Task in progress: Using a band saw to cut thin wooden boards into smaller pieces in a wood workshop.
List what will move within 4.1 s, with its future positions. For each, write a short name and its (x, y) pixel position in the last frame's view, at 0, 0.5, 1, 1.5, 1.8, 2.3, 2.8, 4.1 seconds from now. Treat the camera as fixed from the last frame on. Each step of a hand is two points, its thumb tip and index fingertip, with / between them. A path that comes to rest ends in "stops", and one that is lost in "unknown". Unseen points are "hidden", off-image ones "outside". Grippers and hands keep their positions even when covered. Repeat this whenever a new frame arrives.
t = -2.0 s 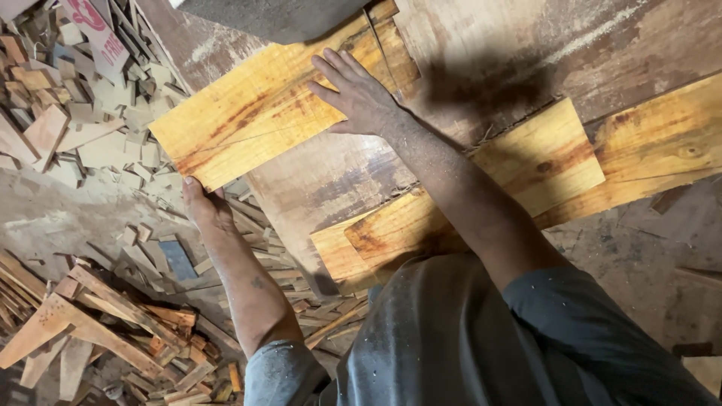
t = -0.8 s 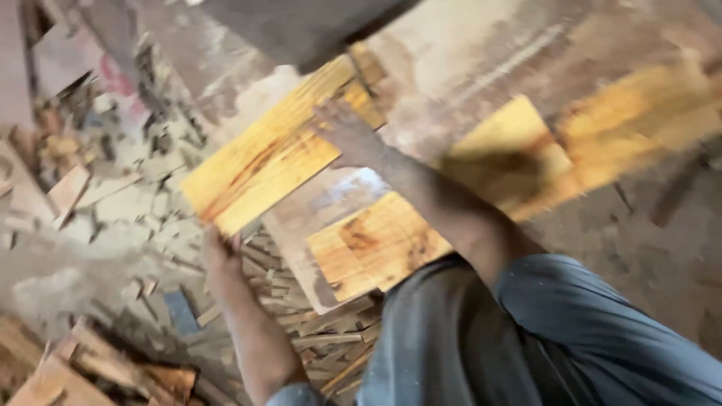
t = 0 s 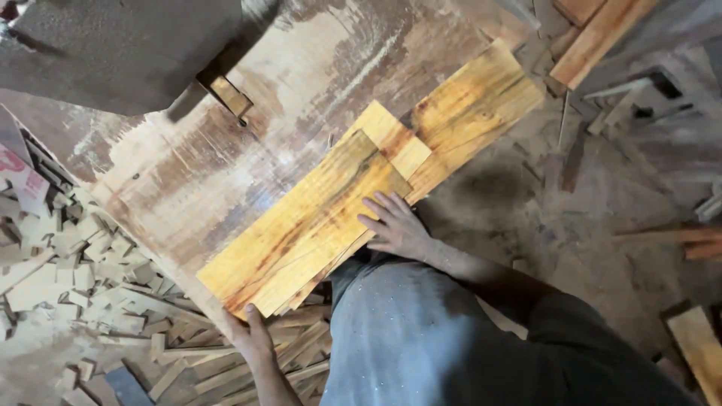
yellow wooden board with dark streak: (305, 226) (373, 149) (404, 55) (361, 119) (285, 179) (269, 164) (269, 144) (271, 121)
knotted wooden board with rough bark edge: (389, 138) outside (270, 32) stops
long yellow wooden plank: (451, 126) outside outside stops
left hand: (248, 308)/(224, 304) (350, 258)/(337, 254) (372, 142)/(370, 138) (364, 193)/(361, 201) (313, 239)/(318, 238) (322, 253)/(285, 219) (308, 238)/(280, 201) (299, 219)/(277, 181)
right hand: (371, 249)/(360, 218) (436, 125)/(414, 97) (435, 94)/(449, 53) (401, 174)/(406, 128) (339, 220)/(332, 179) (356, 215)/(335, 184) (345, 208)/(332, 176) (341, 193)/(333, 159)

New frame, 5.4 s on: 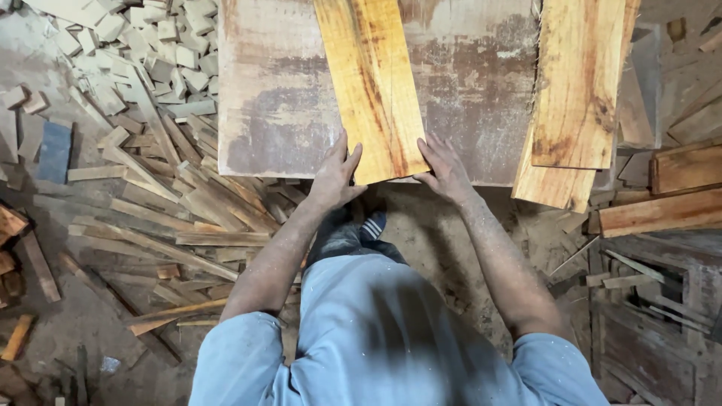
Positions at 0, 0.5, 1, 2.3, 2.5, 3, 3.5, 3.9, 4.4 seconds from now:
yellow wooden board with dark streak: (370, 81) (372, 76) (375, 61) (395, 12) (399, 4) (400, 1) outside outside (386, 179)
thin pointed wooden wedge: hidden hidden hidden hidden hidden hidden hidden (420, 3) (404, 87)
left hand: (363, 188)/(359, 144) (364, 184)/(360, 139) (364, 167)/(362, 121) (378, 95)/(376, 43) (382, 78)/(380, 26) (385, 52)/outside (386, 34)/outside (380, 56)/(367, 0) (367, 278)/(352, 246)
right hand: (416, 176)/(421, 138) (416, 172)/(423, 134) (416, 157)/(425, 119) (427, 84)/(439, 41) (430, 67)/(441, 23) (432, 43)/(444, 1) (434, 19)/outside (428, 42)/outside (427, 281)/(433, 250)

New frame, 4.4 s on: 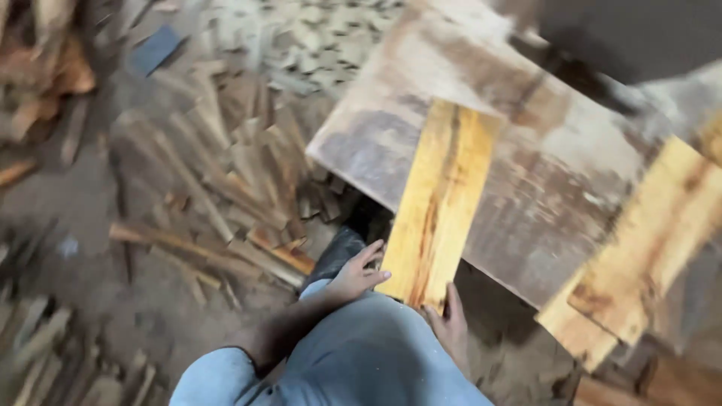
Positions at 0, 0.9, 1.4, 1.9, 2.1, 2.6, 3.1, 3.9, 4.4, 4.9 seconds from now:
yellow wooden board with dark streak: (442, 205) (193, 203) (217, 129) hidden hidden hidden hidden hidden outside outside
knotted wooden board with rough bark edge: (652, 239) (652, 239) (652, 239) (652, 239) (652, 239) (652, 239) (652, 239) (500, 180) (369, 198) (345, 165)
thin pointed wooden wedge: (486, 150) (411, 233) (410, 232) (409, 231) (412, 249) (387, 290) (410, 332) hidden hidden hidden
left hand: (387, 273)/(380, 243) (228, 252)/(233, 247) (238, 155)/(235, 157) (227, 83)/(234, 70) (314, 218)/(326, 225) (351, 225)/(359, 220) (394, 257)/(398, 248) (453, 229)/(444, 213) (309, 255)/(310, 253) (281, 247)/(294, 197)
right hand: (426, 307)/(444, 284) (403, 271)/(403, 274) unknown

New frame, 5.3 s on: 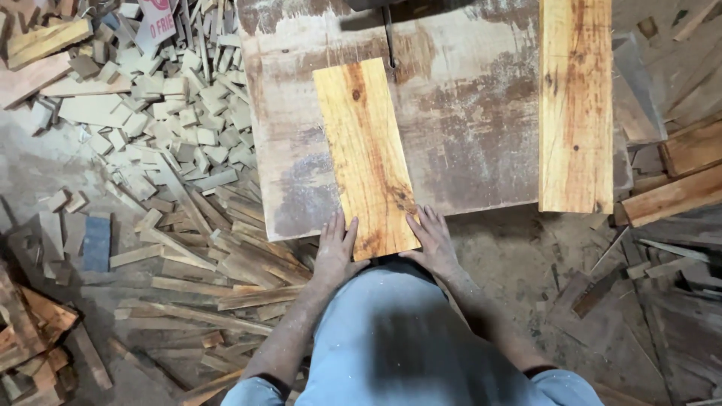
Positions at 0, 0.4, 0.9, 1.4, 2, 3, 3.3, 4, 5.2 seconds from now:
knotted wooden board with rough bark edge: (367, 158) (383, 151) (387, 144) (388, 139) (391, 123) (385, 96) (386, 80) (396, 44) (402, 40)
left hand: (368, 265)/(354, 218) (364, 258)/(356, 211) (368, 253)/(363, 207) (369, 251)/(367, 206) (374, 236)/(373, 193) (391, 208)/(384, 167) (372, 183)/(384, 153) (367, 136)/(386, 102) (392, 89)/(384, 44)
right hand: (401, 257)/(410, 217) (400, 253)/(412, 214) (405, 247)/(419, 209) (407, 245)/(421, 207) (414, 228)/(428, 190) (428, 196)/(436, 158) (430, 178)/(437, 139) (429, 132)/(439, 90) (425, 77)/(436, 33)

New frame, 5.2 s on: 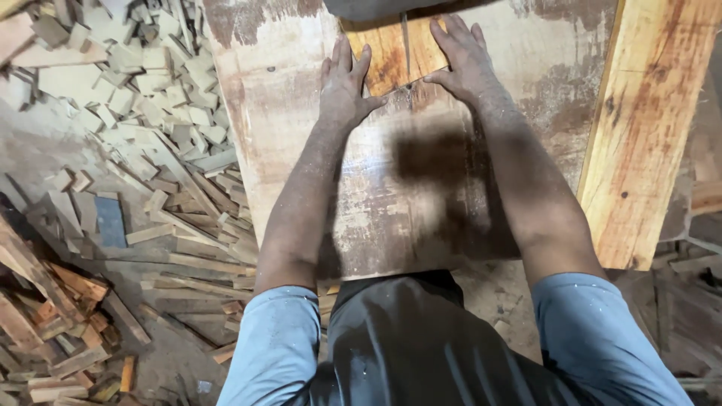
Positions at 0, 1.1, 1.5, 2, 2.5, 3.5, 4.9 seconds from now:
knotted wooden board with rough bark edge: (389, 51) (369, 18) (382, 54) (399, 142) (417, 112) (427, 51) (424, 45)
left hand: (383, 104)/(367, 45) (383, 116)/(363, 65) (406, 177)/(391, 134) (428, 252)/(414, 217) (428, 221)/(419, 181) (433, 139)/(422, 94) (423, 89)/(409, 39)
right hand: (425, 81)/(436, 19) (425, 98)/(432, 40) (450, 163)/(459, 113) (468, 237)/(475, 195) (474, 208)/(483, 165) (476, 126)/(489, 74) (467, 81)/(478, 23)

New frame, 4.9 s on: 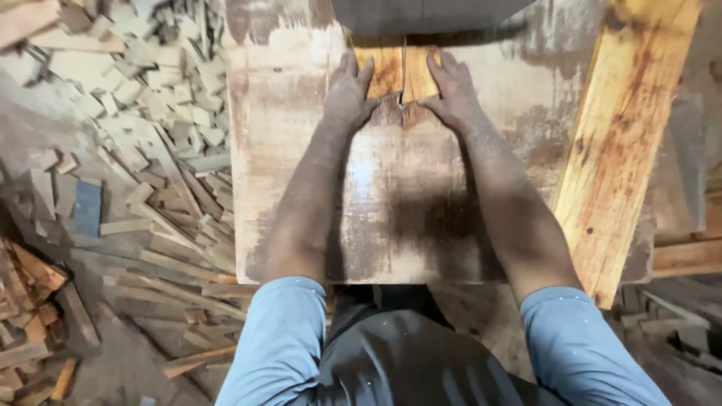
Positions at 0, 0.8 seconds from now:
knotted wooden board with rough bark edge: (384, 65) (382, 203)
left hand: (379, 104)/(370, 57) (364, 290)/(365, 266)
right hand: (419, 103)/(432, 55) (441, 290)/(446, 258)

